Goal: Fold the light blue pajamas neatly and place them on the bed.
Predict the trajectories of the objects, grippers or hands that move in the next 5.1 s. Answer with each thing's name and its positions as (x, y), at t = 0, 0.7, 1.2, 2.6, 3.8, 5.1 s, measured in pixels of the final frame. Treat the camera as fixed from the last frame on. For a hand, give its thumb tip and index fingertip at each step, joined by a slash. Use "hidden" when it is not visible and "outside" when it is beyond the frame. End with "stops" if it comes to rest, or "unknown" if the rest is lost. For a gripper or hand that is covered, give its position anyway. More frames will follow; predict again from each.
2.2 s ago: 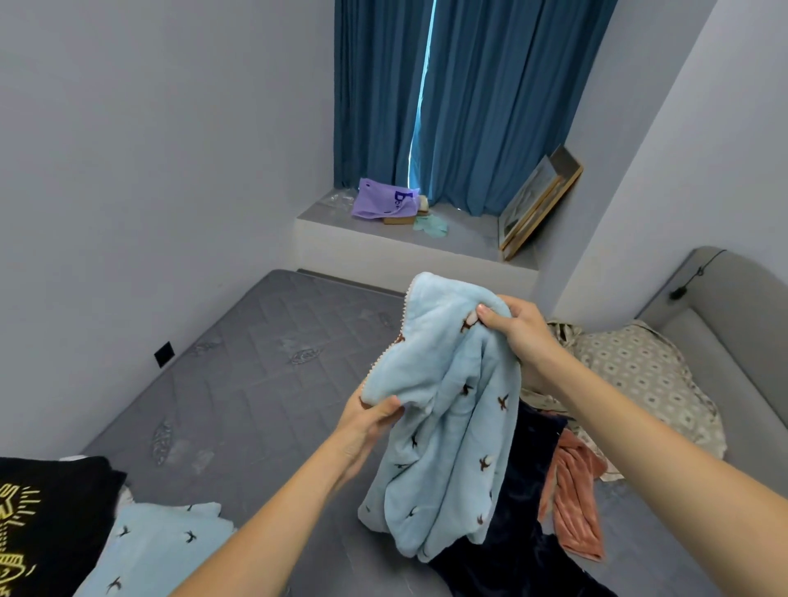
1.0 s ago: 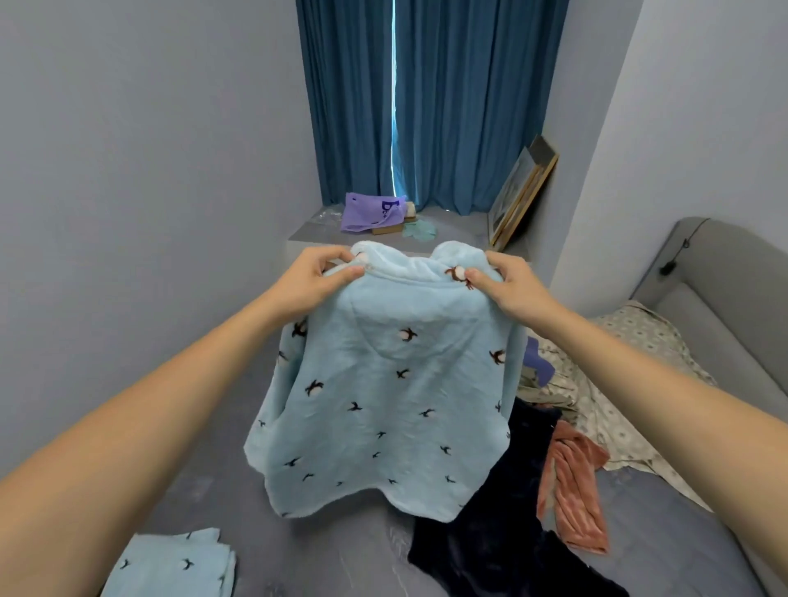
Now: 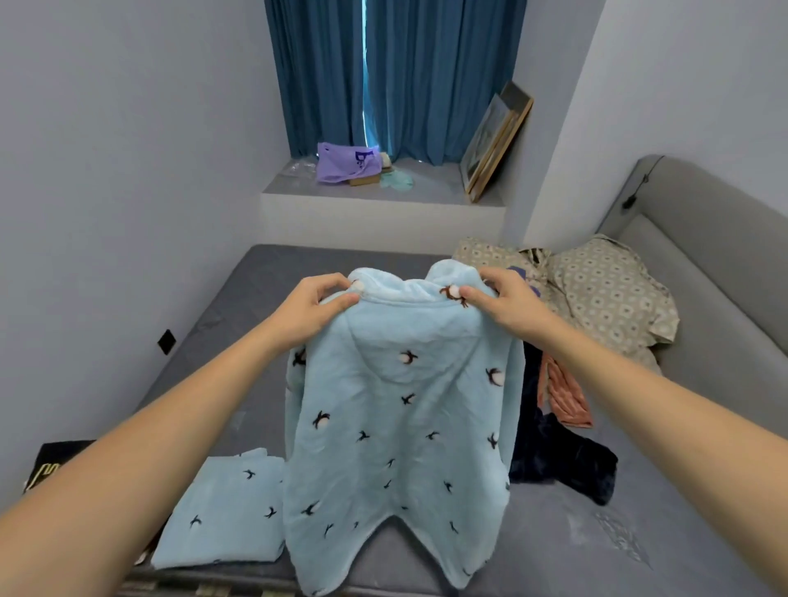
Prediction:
light blue pajama top: (400, 418) (392, 255) (389, 230) (372, 441) (386, 419) (395, 412)
left hand: (358, 294)/(360, 301) (361, 186)/(360, 192) (355, 222)/(350, 231) (352, 521)/(353, 517) (407, 441)/(401, 427) (457, 368)/(453, 358)
right hand: (459, 288)/(467, 299) (424, 185)/(427, 194) (421, 216)/(425, 222) (402, 518)/(402, 518) (427, 430)/(436, 419) (481, 369)/(485, 363)

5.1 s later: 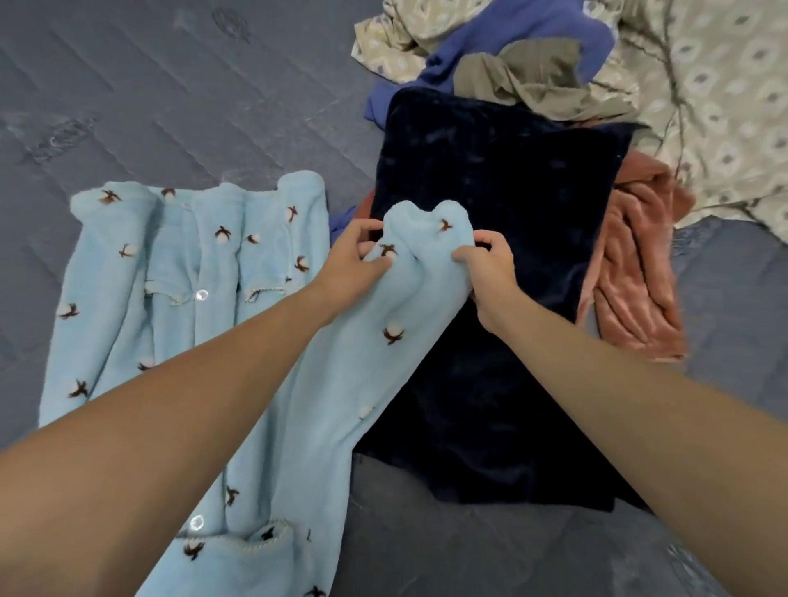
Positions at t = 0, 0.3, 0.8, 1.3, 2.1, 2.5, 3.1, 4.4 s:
light blue pajama top: (215, 394) (229, 390) (364, 499) (385, 459) (240, 439) (201, 420) (167, 419) (174, 387)
left hand: (390, 258)/(383, 230) (503, 300)/(505, 275) (659, 403)/(664, 389) (641, 427)/(654, 402) (445, 468)/(443, 417) (291, 433)/(294, 383) (69, 372)/(68, 329) (53, 224)/(72, 231)
right hand: (453, 256)/(463, 239) (546, 310)/(568, 295) (731, 473)/(775, 465) (724, 500)/(753, 473) (493, 445)/(499, 400) (307, 428)/(317, 382) (84, 375)/(102, 332) (95, 239)/(104, 198)

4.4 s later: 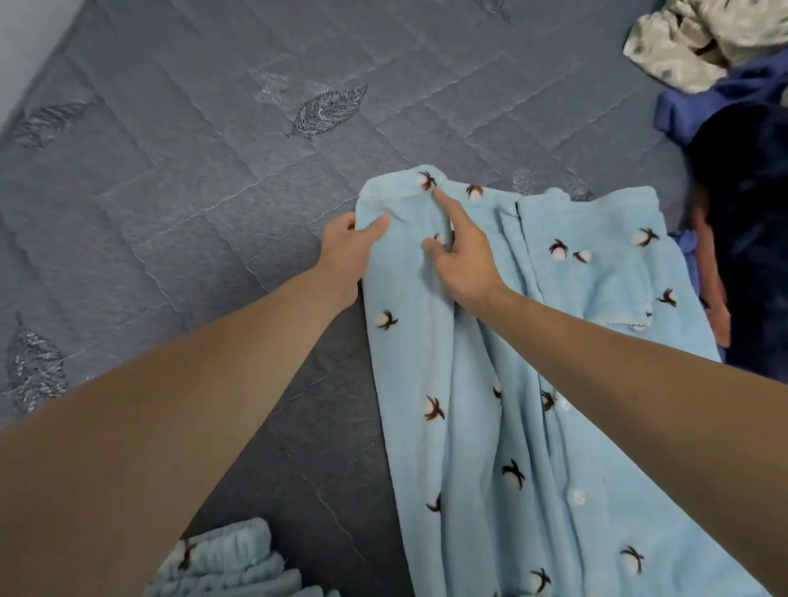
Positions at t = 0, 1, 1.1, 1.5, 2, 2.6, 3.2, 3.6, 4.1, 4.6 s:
light blue pajama top: (548, 431) (574, 581) outside outside outside outside outside outside outside (616, 552)
left hand: (386, 216)/(384, 225) outside outside unknown
right hand: (430, 239)/(442, 192) (125, 404)/(134, 379) (76, 446)/(78, 426) outside outside outside outside outside outside (386, 571)/(396, 537)

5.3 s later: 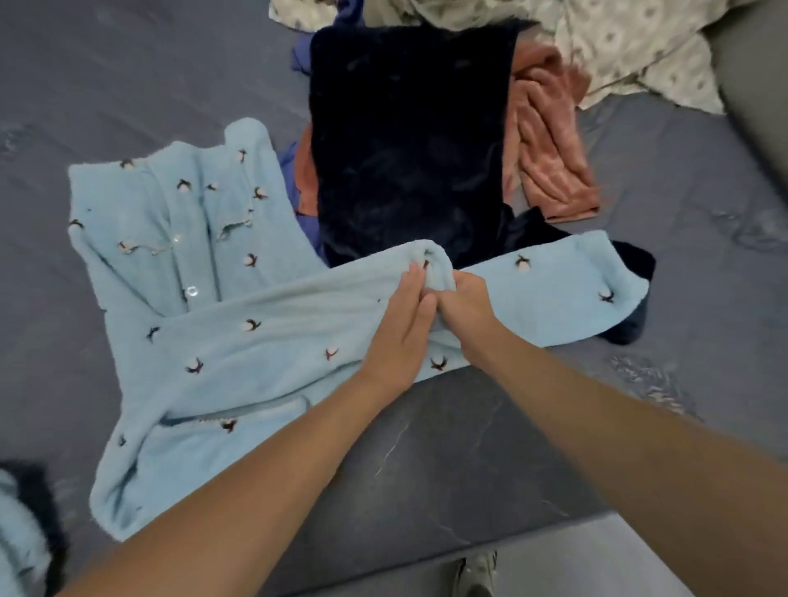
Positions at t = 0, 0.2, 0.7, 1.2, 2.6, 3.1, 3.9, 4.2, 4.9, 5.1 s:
light blue pajama top: (228, 332) (303, 311) (392, 303) (362, 308) (272, 311) (256, 301) (271, 296) (279, 303) (271, 299) (268, 291)
left hand: (431, 298)/(419, 268) (554, 286)/(532, 258) (635, 292)/(615, 263) (571, 308)/(568, 269) (294, 382)/(287, 341) (271, 340)/(257, 302) (216, 159)/(217, 161) (216, 156)/(204, 145) (202, 139)/(202, 142) (212, 96)/(221, 97)
right hand: (417, 292)/(419, 300) (527, 271)/(523, 280) (616, 278)/(619, 282) (629, 281)/(614, 244) (330, 317)/(322, 279) (277, 263)/(274, 227) (231, 198)/(255, 193) (233, 197)/(256, 200) (255, 195)/(278, 203) (274, 183)/(286, 190)

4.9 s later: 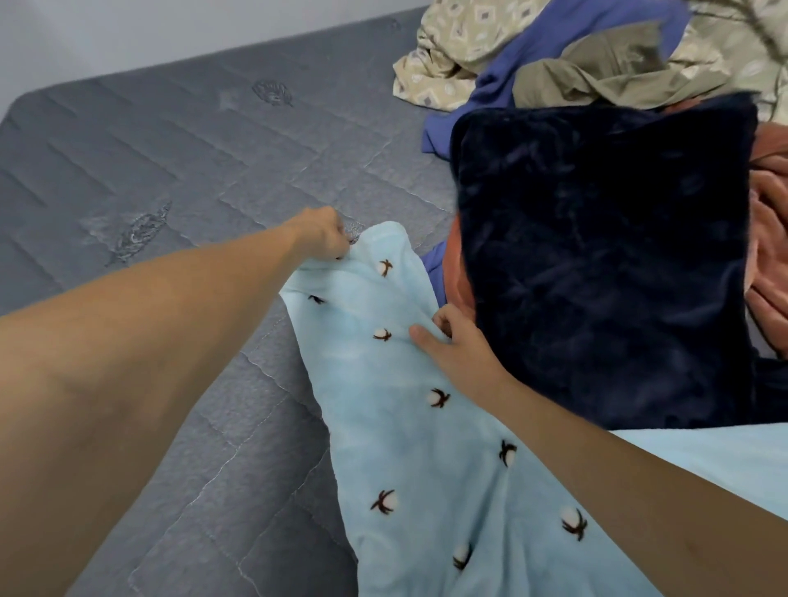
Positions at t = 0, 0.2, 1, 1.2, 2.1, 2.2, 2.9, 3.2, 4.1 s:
light blue pajama top: (425, 462) (426, 456) (421, 448) (429, 466) (458, 549) (455, 547) (519, 562) (617, 580) outside
left hand: (340, 247)/(337, 247) (359, 202)/(369, 203) (417, 369)/(413, 327) (422, 435)/(416, 386) outside outside outside/(772, 523) outside outside
right hand: (412, 327)/(440, 338) (436, 314)/(452, 324) (428, 434)/(431, 383) (447, 507)/(448, 450) outside outside outside outside outside

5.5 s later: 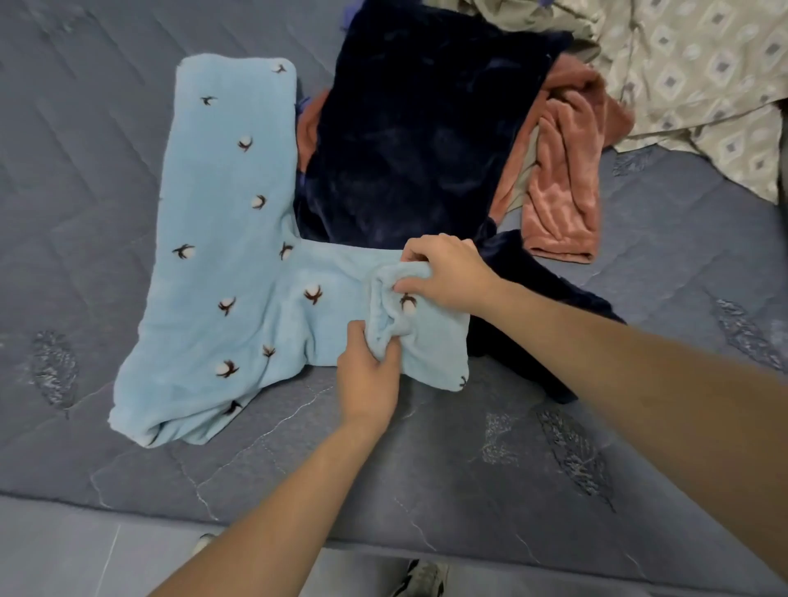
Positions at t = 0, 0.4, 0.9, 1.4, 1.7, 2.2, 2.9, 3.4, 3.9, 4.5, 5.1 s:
light blue pajama top: (246, 271) (241, 274) (230, 268) (168, 261) (160, 254) (179, 248) (200, 240) (242, 242) (261, 245) (233, 239) (222, 285)
left hand: (392, 336)/(381, 341) (390, 352)/(402, 309) (376, 350)/(370, 301) (225, 334)/(245, 291) (127, 327)/(136, 295) (176, 306)/(179, 270) (174, 302)/(164, 255) (200, 117)/(184, 99) (211, 79)/(199, 79) (181, 88)/(181, 59) (152, 192)/(176, 179)
right hand: (394, 283)/(409, 273) (419, 295)/(457, 274) (409, 294)/(418, 289) (264, 275)/(294, 289) (178, 293)/(179, 296) (213, 307)/(220, 263) (213, 277)/(222, 228) (249, 124)/(276, 96) (259, 86)/(294, 80) (272, 87)/(270, 68) (290, 187)/(278, 179)

